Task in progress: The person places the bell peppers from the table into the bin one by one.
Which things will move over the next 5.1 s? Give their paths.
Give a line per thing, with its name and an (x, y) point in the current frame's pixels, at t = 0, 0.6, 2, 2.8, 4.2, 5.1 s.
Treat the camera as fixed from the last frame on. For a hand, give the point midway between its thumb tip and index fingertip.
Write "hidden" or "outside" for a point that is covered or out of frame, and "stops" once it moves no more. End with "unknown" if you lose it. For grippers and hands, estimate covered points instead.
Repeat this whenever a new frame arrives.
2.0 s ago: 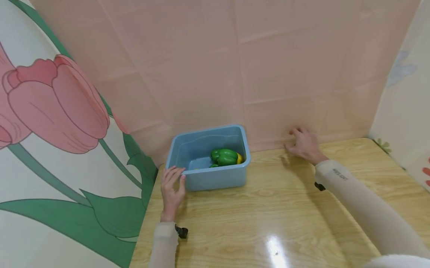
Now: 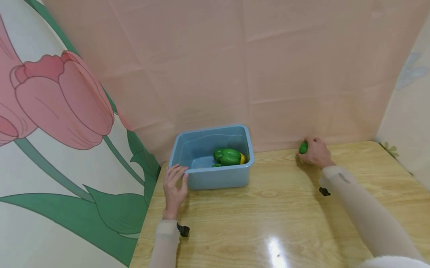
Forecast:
green bell pepper: (304, 148) (306, 150) (293, 147) (285, 142) (274, 134) (265, 129)
right hand: (310, 148) (312, 150) (297, 147) (289, 142) (277, 135) (268, 130)

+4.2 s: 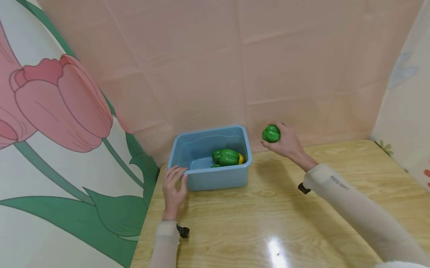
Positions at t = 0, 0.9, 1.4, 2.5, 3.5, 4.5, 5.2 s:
green bell pepper: (271, 134) (263, 130) (259, 128) (246, 127) (231, 124) (220, 128) (213, 133)
right hand: (274, 135) (265, 130) (260, 129) (248, 128) (233, 125) (220, 128) (215, 133)

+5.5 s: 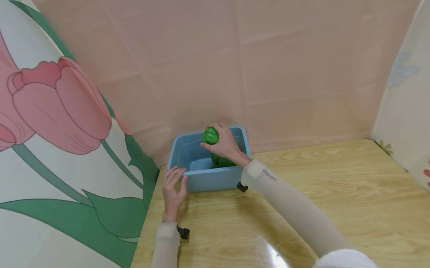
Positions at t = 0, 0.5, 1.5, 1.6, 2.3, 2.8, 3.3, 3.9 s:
green bell pepper: (211, 136) (209, 140) (201, 146) (201, 146) (197, 142) (195, 163) stops
right hand: (212, 136) (210, 140) (203, 146) (202, 146) (199, 142) (202, 141) (205, 142) (210, 142)

